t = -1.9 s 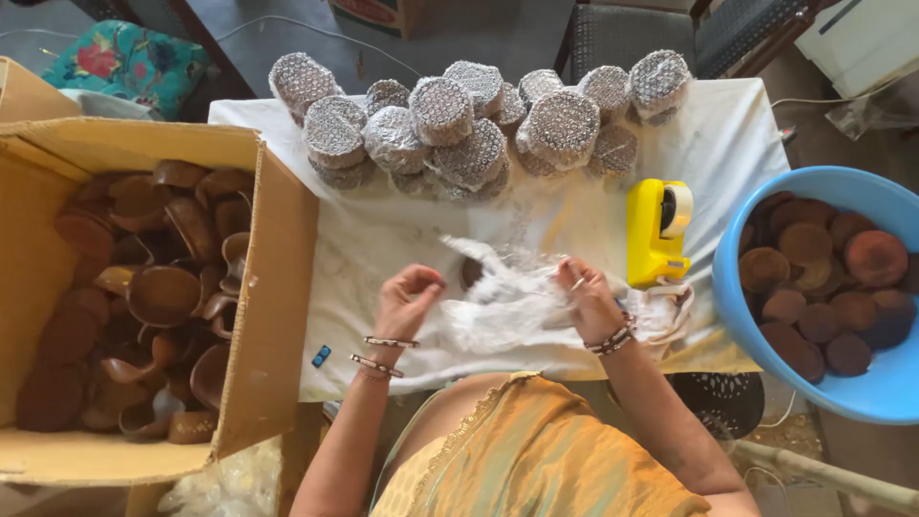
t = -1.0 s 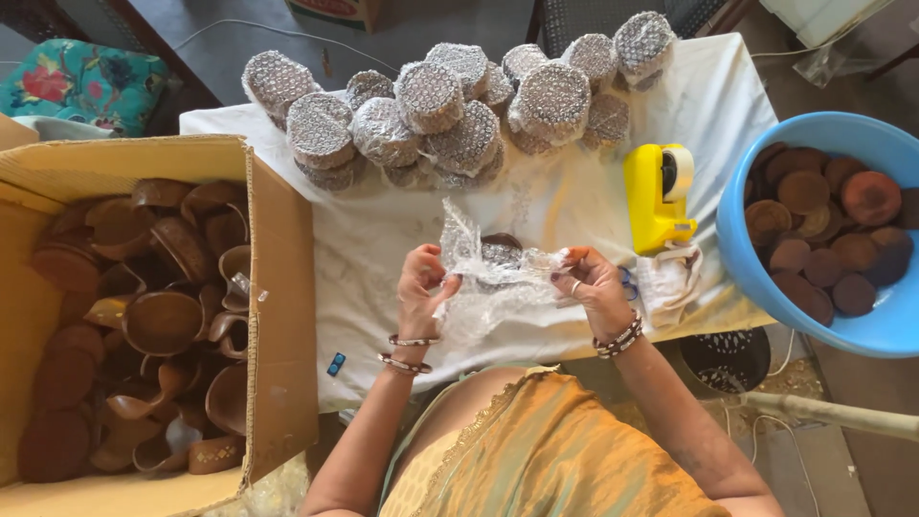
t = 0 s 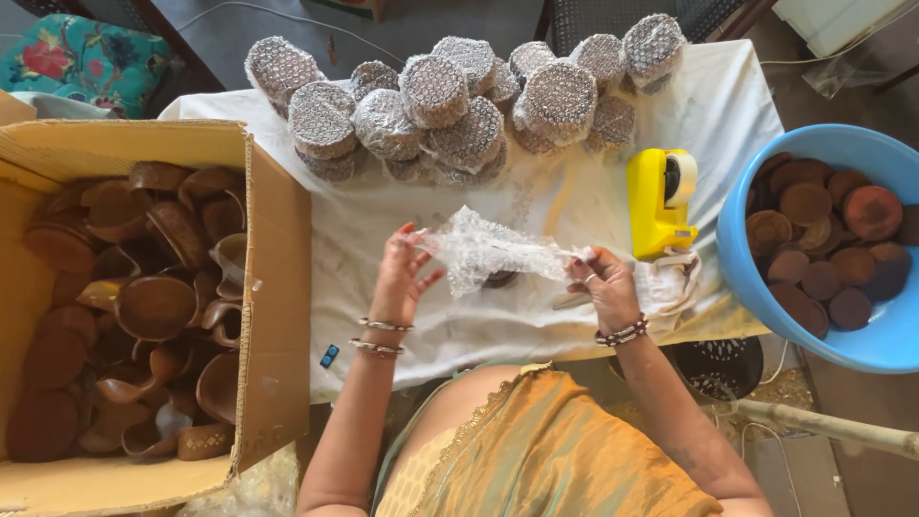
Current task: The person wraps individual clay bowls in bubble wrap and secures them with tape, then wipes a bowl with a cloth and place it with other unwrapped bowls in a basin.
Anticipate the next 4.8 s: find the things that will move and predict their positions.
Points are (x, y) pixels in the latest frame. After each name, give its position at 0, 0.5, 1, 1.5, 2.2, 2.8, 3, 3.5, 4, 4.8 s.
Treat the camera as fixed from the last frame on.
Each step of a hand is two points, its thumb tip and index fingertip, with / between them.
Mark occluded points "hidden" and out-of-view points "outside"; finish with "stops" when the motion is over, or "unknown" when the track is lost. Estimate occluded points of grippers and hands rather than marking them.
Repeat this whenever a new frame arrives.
clear bubble wrap sheet: (491, 251) (526, 244) (522, 251) (486, 241) (489, 245) (484, 245) (503, 263) (456, 262) (455, 268) (445, 274)
left hand: (406, 239)/(410, 226) (449, 274)/(444, 243) (488, 275)/(483, 273) (440, 252)/(454, 252) (421, 248)/(430, 244) (478, 280)/(477, 268) (500, 313)/(496, 307) (498, 299)/(496, 295) (480, 286)/(486, 286) (490, 311)/(497, 312)
right hand: (578, 260)/(580, 258) (606, 249)/(597, 243) (583, 243)/(582, 221) (543, 263)/(538, 259) (585, 241)/(577, 239) (576, 238)/(566, 231) (581, 238)/(574, 231) (500, 299)/(495, 284) (510, 292)/(505, 284) (498, 301)/(492, 283)

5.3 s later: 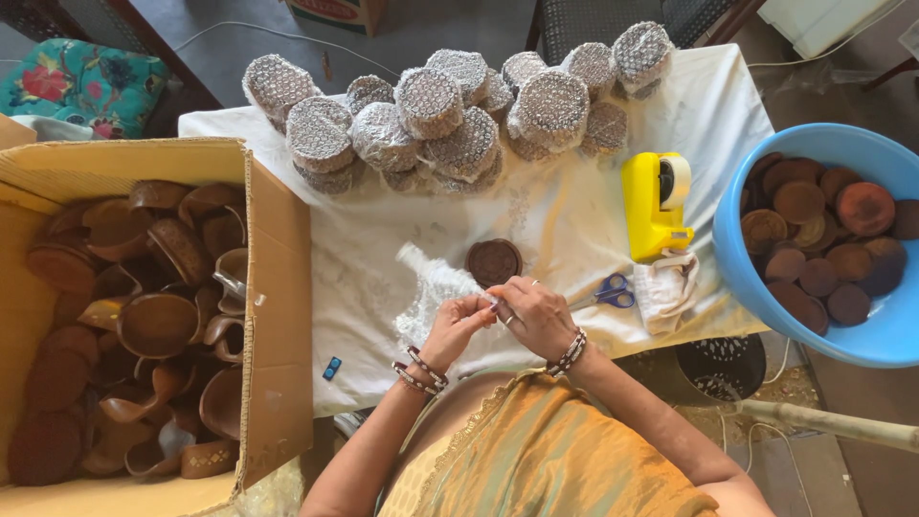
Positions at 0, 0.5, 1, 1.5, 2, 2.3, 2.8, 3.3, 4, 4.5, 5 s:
clear bubble wrap sheet: (437, 290) (465, 279) (482, 284) (471, 295) (483, 290) (448, 284) (445, 273) (436, 268) (455, 280) (468, 278) (484, 279)
left hand: (491, 310)/(493, 320) (505, 320)/(504, 333) (494, 314)/(507, 318) (501, 321)/(505, 334) (493, 308)/(490, 327) (486, 301)/(489, 298) (484, 294)/(490, 286) (457, 269)/(474, 277) (459, 270)/(409, 228) (454, 279)/(457, 279) (485, 307)/(483, 300)
right hand: (499, 303)/(494, 292) (519, 277)/(516, 274) (527, 279)/(523, 266) (510, 304)/(500, 294) (523, 281)/(517, 274) (510, 293)/(518, 249) (494, 311)/(500, 298) (497, 311)/(500, 306) (525, 299)/(516, 295) (525, 307)/(514, 312) (522, 299)/(529, 263)

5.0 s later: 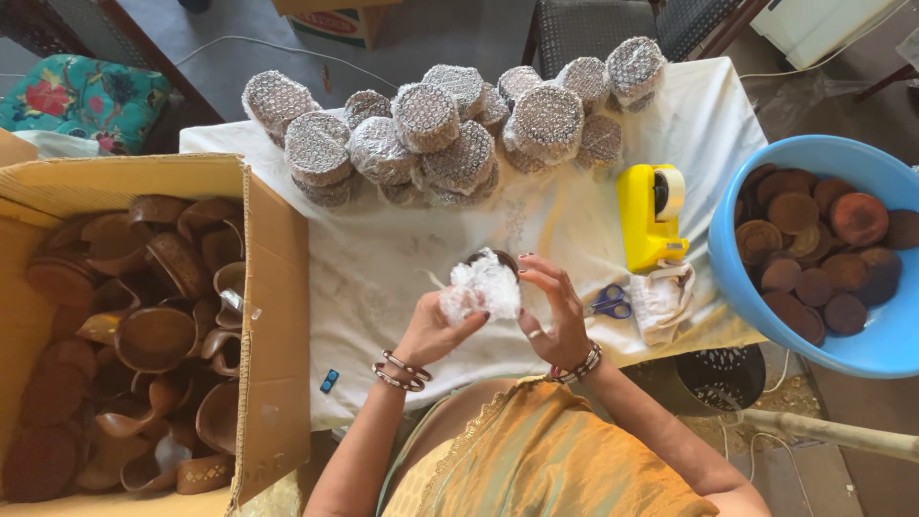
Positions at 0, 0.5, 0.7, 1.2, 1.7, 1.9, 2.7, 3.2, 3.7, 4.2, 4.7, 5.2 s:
clear bubble wrap sheet: (481, 289) (477, 299) (481, 294) (487, 281) (472, 290) (474, 297) (486, 283) (482, 299) (474, 280) (472, 282) (488, 306) (474, 279)
left hand: (482, 316)/(480, 310) (476, 305)/(475, 294) (451, 283)/(448, 285) (445, 285)/(439, 298) (473, 300)/(467, 304) (472, 297)/(466, 310) (457, 299)/(457, 306) (482, 311)/(482, 300) (484, 292)/(481, 289) (484, 301)/(475, 301) (498, 309)/(490, 306) (443, 270)/(443, 266)
right hand: (518, 308)/(525, 273) (499, 320)/(500, 292) (524, 301)/(517, 297) (540, 282)/(540, 291) (506, 310)/(509, 311) (496, 339)/(493, 290) (537, 287)/(537, 296) (510, 308)/(509, 310) (505, 305)/(501, 289) (509, 297)/(505, 291) (511, 296)/(507, 305) (524, 292)/(522, 289)

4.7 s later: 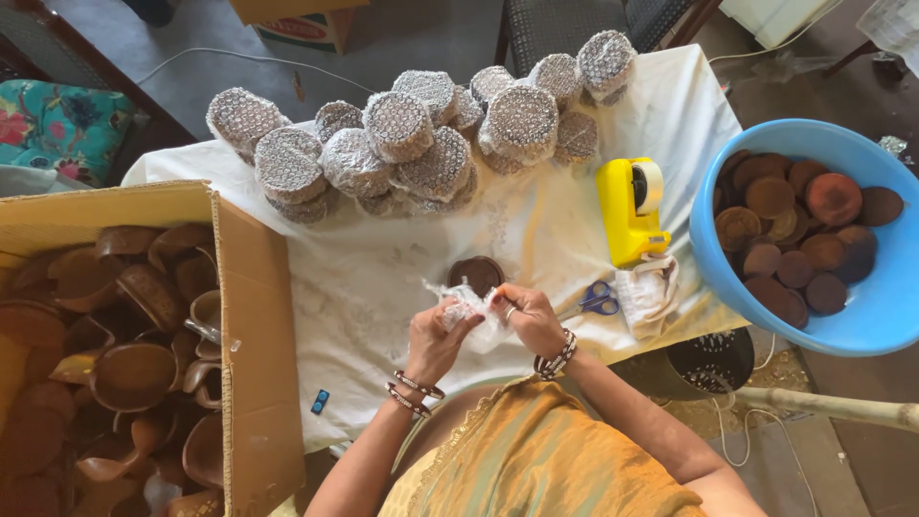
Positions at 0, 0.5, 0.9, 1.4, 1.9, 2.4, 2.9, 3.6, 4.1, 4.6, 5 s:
clear bubble wrap sheet: (471, 313) (455, 287) (465, 291) (457, 289) (451, 297) (450, 280) (462, 274) (446, 273) (433, 278) (386, 276) (356, 308)
left hand: (480, 316)/(472, 313) (422, 281)/(422, 276) (430, 285)/(433, 283) (474, 311)/(478, 310) (467, 305)/(464, 300) (463, 296)/(458, 295) (423, 279)/(443, 294) (414, 280)/(439, 285) (377, 291)/(377, 291) (440, 322)/(443, 289) (404, 312)/(398, 303)
right hand: (493, 301)/(490, 311) (506, 296)/(505, 293) (524, 293)/(523, 293) (505, 300)/(495, 300) (494, 300)/(483, 278) (499, 302)/(503, 305) (538, 274)/(538, 276) (533, 276)/(539, 270) (526, 283)/(530, 290) (461, 301)/(463, 302) (455, 316)/(443, 276)

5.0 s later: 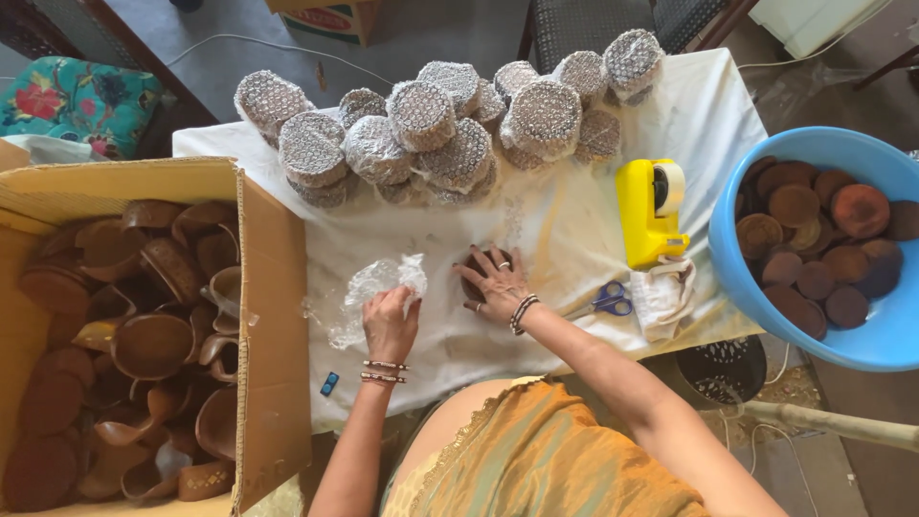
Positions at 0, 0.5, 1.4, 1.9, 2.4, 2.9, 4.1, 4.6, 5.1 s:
clear bubble wrap sheet: (370, 294) (409, 283) (448, 269) (441, 278) (448, 282) (455, 285) (454, 285) (454, 292) (450, 292)
small brown clay bowl: (487, 276) (575, 252) stops
left hand: (417, 301)/(412, 291) (457, 296)/(465, 286) (433, 322)/(440, 323) (475, 337)/(464, 340) (474, 318)/(475, 304) (449, 281)/(443, 247) (503, 319)/(489, 266) (484, 333)/(472, 278) (473, 302)/(468, 273)
right hand: (467, 308)/(457, 267) (546, 270)/(555, 231) (504, 294)/(494, 288) (505, 291)/(492, 279) (491, 326)/(477, 287) (494, 329)/(493, 272) (522, 282)/(519, 276) (519, 298)/(518, 280) (519, 288)/(526, 288)

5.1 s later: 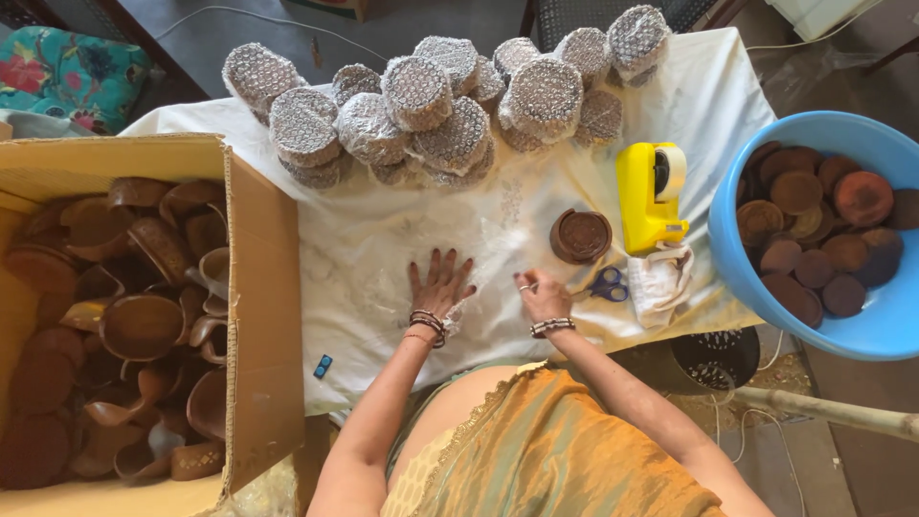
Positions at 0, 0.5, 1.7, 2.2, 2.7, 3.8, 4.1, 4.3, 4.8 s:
left hand: (473, 289)/(468, 259) (475, 291)/(469, 257) (490, 301)/(468, 257) (489, 307)/(472, 257) (474, 295)/(476, 260) (469, 342)/(478, 306) (510, 307)/(489, 255) (504, 320)/(498, 265) (507, 319)/(497, 268)
right hand: (520, 275)/(527, 275) (488, 294)/(490, 294) (500, 311)/(505, 313) (501, 308)/(507, 310) (449, 328)/(447, 319) (493, 343)/(483, 269) (495, 336)/(496, 263) (508, 324)/(503, 264) (570, 241)/(601, 227)

